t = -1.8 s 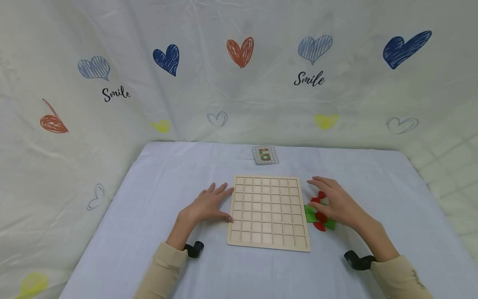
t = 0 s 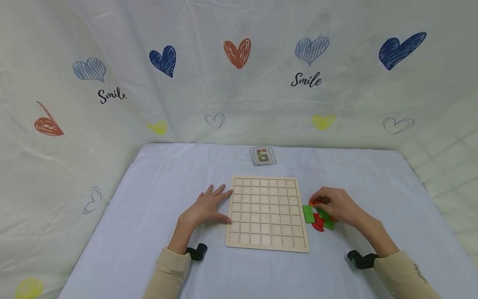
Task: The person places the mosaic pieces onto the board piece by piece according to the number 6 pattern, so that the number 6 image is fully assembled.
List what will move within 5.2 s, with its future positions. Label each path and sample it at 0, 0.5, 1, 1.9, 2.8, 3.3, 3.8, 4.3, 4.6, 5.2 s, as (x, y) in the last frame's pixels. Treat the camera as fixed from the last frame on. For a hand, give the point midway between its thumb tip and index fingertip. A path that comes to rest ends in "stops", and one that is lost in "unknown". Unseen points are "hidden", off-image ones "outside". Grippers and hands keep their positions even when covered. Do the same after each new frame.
red quarter-circle tile: (314, 202) (313, 198) (307, 196) (282, 190) (274, 192) stops
right hand: (319, 206) (317, 201) (309, 198) (286, 189) (276, 189) (277, 191) (289, 190) (306, 193) (315, 197) (321, 204)

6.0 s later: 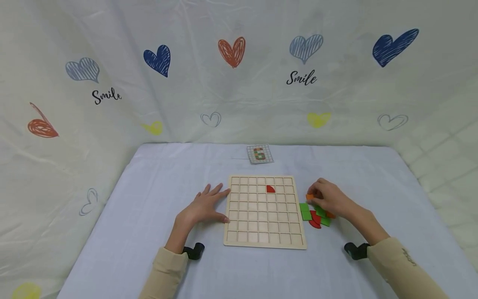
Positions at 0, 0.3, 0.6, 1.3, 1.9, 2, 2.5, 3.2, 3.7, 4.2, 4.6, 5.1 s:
orange square tile: (310, 197) (309, 196) (310, 196) (303, 192) (290, 187) (288, 187) (277, 186) (266, 187) (261, 187) stops
right hand: (315, 200) (313, 198) (313, 199) (309, 193) (295, 187) (294, 188) (282, 187) (271, 188) (266, 190) (265, 190) (268, 190) (286, 189)

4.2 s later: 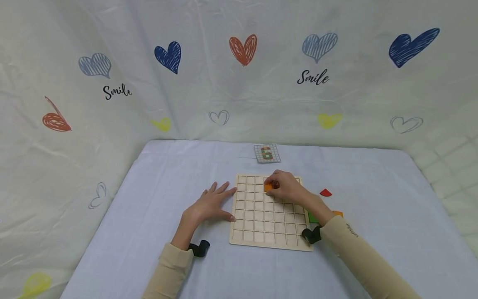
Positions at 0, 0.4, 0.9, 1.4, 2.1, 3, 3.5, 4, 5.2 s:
red quarter-circle tile: (326, 193) (326, 193) hidden hidden (325, 192) (327, 191) (328, 192) (328, 191) (304, 188)
right hand: (272, 190) (275, 190) (293, 190) (312, 191) (331, 193) (332, 195) (332, 196) (331, 196) (306, 187)

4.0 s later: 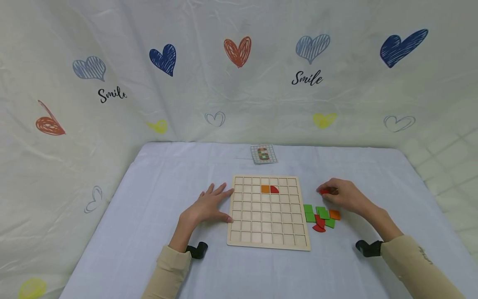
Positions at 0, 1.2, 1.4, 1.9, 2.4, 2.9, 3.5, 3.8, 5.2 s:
red quarter-circle tile: (323, 190) (300, 187) (295, 187) (281, 187) (273, 186) (264, 186) (257, 187) stops
right hand: (326, 195) (303, 187) (299, 187) (286, 186) (278, 184) (271, 185) (263, 186) (262, 187) (272, 188)

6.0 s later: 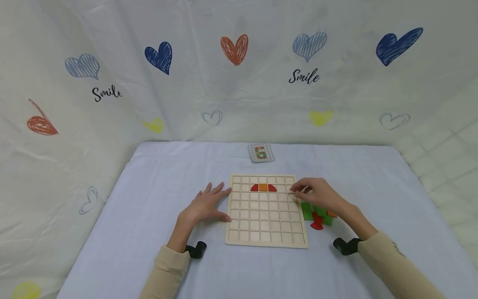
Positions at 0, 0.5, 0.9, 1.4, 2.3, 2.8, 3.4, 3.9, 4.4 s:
green square tile: (321, 212) (321, 211) (320, 210) (320, 211) (320, 215) (311, 211) (294, 203) (283, 198) (273, 195)
right hand: (300, 194) (314, 203) (324, 211) (326, 214) (324, 217) (316, 212) (300, 205) (291, 200) (281, 197)

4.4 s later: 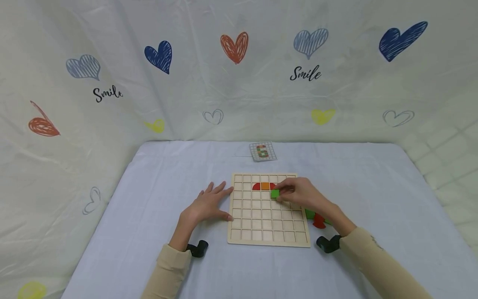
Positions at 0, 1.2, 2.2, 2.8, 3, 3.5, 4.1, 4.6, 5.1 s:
green square tile: (275, 194) (259, 193) stops
right hand: (282, 196) (266, 195) (263, 197) (277, 195) (282, 194) (295, 195) (315, 199) (333, 204) (344, 212)

